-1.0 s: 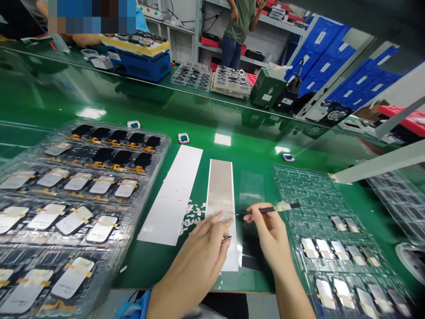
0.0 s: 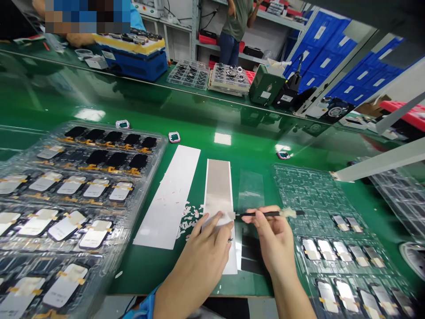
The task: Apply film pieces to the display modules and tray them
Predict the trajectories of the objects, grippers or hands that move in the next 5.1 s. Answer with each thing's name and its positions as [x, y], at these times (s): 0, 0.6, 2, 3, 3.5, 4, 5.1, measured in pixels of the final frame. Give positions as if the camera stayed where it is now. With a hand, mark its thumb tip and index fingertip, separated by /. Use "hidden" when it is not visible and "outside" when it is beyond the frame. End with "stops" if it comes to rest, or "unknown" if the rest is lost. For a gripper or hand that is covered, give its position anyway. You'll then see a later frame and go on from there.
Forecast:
black tweezers with taped grip: [270, 214] [271, 244] hidden hidden hidden [258, 242] [207, 269]
display module with orange flex cable: [230, 238] [212, 231] [174, 264] hidden hidden [71, 155] [71, 155]
display module with orange flex cable: [97, 158] [97, 158] [97, 158] [97, 158] [95, 153] [123, 183] [198, 233]
small beige film piece: [229, 215] [216, 231] hidden hidden hidden hidden hidden
left hand: [227, 241]/[235, 241] [208, 221]/[215, 224] [184, 256]/[179, 263] [69, 171]/[79, 155] [99, 150]/[96, 147] [115, 191]/[138, 176] [204, 231]/[209, 237]
right hand: [257, 211]/[258, 211] [251, 234]/[255, 238] unknown

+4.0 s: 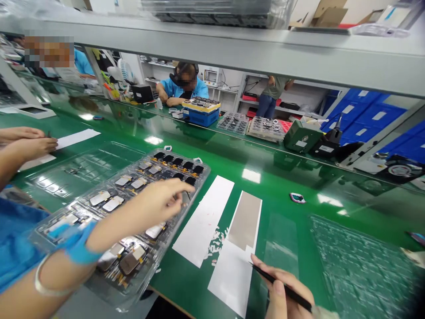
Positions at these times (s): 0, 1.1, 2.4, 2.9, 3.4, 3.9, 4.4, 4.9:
black tweezers with taped grip: [287, 290] [232, 298] [255, 255] [269, 265] [265, 270] [266, 274] [295, 257] [280, 252]
display module with orange flex cable: [184, 195] [226, 259] [236, 297] [222, 262] [224, 257] [225, 255] [239, 278] [242, 272]
left hand: [179, 200]/[192, 193] [232, 258]/[235, 268] [236, 300]/[242, 307] [230, 255]/[226, 260] [228, 256]/[229, 258] [230, 256]/[227, 260] [239, 278]/[248, 278] [238, 277]/[247, 282]
right hand: [278, 277]/[278, 275] [243, 264]/[233, 260] [243, 240]/[241, 249] [233, 256]/[231, 269] [231, 254]/[233, 268] [231, 254]/[232, 265] [285, 248]/[270, 255] [260, 242]/[260, 247]

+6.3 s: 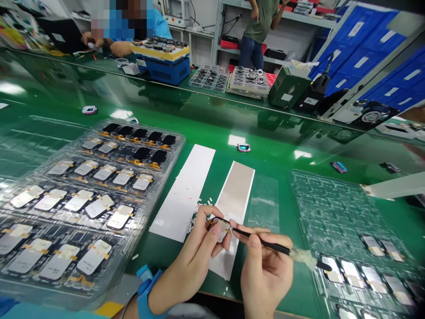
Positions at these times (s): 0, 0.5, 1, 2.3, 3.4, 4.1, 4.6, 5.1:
black tweezers with taped grip: [279, 248] [278, 248] [275, 252] [263, 247] [277, 252] [215, 282] [215, 258] [215, 249]
display module with orange flex cable: [220, 229] [220, 229] [202, 250] hidden hidden [122, 152] stops
display module with orange flex cable: [141, 154] [141, 154] [141, 154] [141, 154] [134, 155] [200, 230] [202, 225] [194, 221]
left hand: [218, 220]/[224, 223] [218, 219]/[223, 224] [210, 254]/[205, 253] [120, 158]/[133, 152] [140, 165]/[152, 149] [207, 229]/[210, 236] [210, 227]/[215, 228] [202, 222]/[206, 221]
right hand: [254, 235]/[259, 239] [253, 234]/[258, 240] [256, 236]/[269, 240] [247, 241]/[260, 235] [257, 239]/[267, 240] [220, 233]/[213, 228] [221, 233]/[214, 222] unknown

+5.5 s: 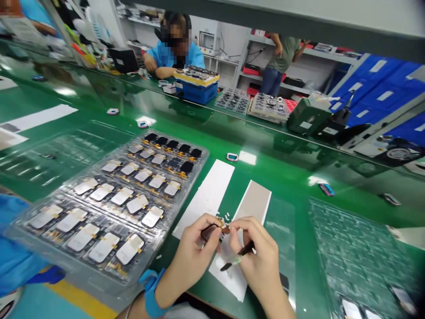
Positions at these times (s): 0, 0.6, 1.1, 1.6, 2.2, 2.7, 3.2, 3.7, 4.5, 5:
black tweezers with taped grip: [237, 257] [225, 264] [234, 248] [265, 237] [266, 242] [262, 242] [261, 244] [259, 240] [281, 243] [291, 246]
display module with orange flex cable: [214, 231] [215, 231] [206, 226] [218, 237] [220, 241] [219, 239] [219, 237] [219, 238] [247, 272] [246, 266]
left hand: [222, 227]/[224, 234] [222, 230]/[226, 231] [212, 221]/[213, 223] [221, 237]/[222, 235] [226, 240]/[226, 239] [222, 238]/[220, 239] [221, 233]/[221, 241] [226, 237]/[223, 239] [240, 269]/[251, 267] [242, 266]/[254, 265]
right hand: [233, 228]/[228, 231] [236, 236]/[224, 225] [233, 228]/[227, 231] [232, 232]/[233, 240] [231, 238]/[229, 246] [228, 237]/[227, 243] [228, 235]/[226, 240] [231, 233]/[228, 239] [264, 236]/[266, 236] [274, 236]/[275, 238]

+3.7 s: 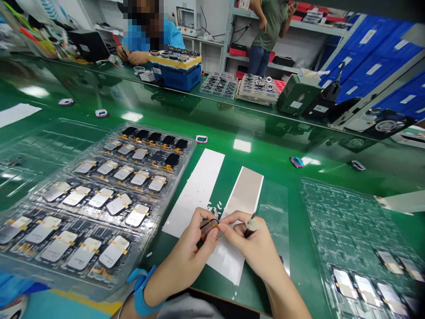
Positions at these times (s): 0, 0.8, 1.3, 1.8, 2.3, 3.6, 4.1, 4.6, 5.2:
black tweezers with taped grip: [251, 225] [274, 225] [284, 227] [307, 245] [296, 249] [286, 248] [286, 248] [291, 250] [292, 258]
display module with orange flex cable: [210, 228] [243, 255] [243, 251] [233, 233] [232, 232] [230, 230] [230, 231] [219, 232] [150, 148]
small beige film piece: hidden [234, 217] [242, 219] [251, 222] [236, 227] [229, 232] [229, 233] hidden hidden
left hand: [216, 226]/[214, 229] [235, 255]/[245, 251] [236, 252]/[248, 249] [235, 227]/[231, 227] [237, 229]/[228, 225] [226, 222]/[230, 226] [224, 225]/[228, 227] [225, 233]/[217, 234] [161, 145]/[155, 150]
right hand: [221, 222]/[220, 228] [257, 220]/[259, 220] [267, 220]/[268, 221] [283, 231]/[290, 236] [270, 235]/[278, 240] [260, 234]/[267, 240] [259, 233]/[267, 240] [271, 238]/[281, 243] [262, 241]/[272, 247]

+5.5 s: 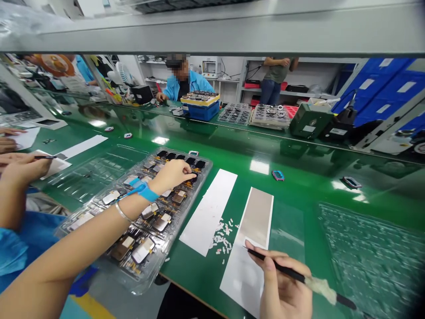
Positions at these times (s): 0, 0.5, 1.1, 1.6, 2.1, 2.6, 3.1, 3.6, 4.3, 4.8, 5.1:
black tweezers with taped grip: [299, 276] [324, 273] [265, 290] [238, 286] [253, 236] [267, 239] [265, 245] [261, 242] [280, 242] stops
display module with orange flex cable: [191, 178] [194, 174] [229, 247] [228, 243] [226, 246] [227, 248] [229, 244] [227, 245] [250, 272] stops
left hand: [194, 173]/[188, 175] [195, 177]/[199, 170] [233, 250]/[236, 252] [236, 242]/[240, 246] [229, 239]/[228, 249] [233, 244]/[230, 247] [232, 242]/[231, 247] [233, 242]/[231, 245] [243, 269]/[256, 261] [241, 268]/[255, 259] [242, 267]/[255, 257]
right hand: [269, 257]/[277, 263] [287, 253]/[289, 251] [244, 253]/[243, 247] [244, 250]/[237, 240] [240, 235]/[237, 238] [236, 241]/[239, 254] [236, 239]/[237, 250] [237, 237]/[237, 248] [257, 235]/[262, 237] stops

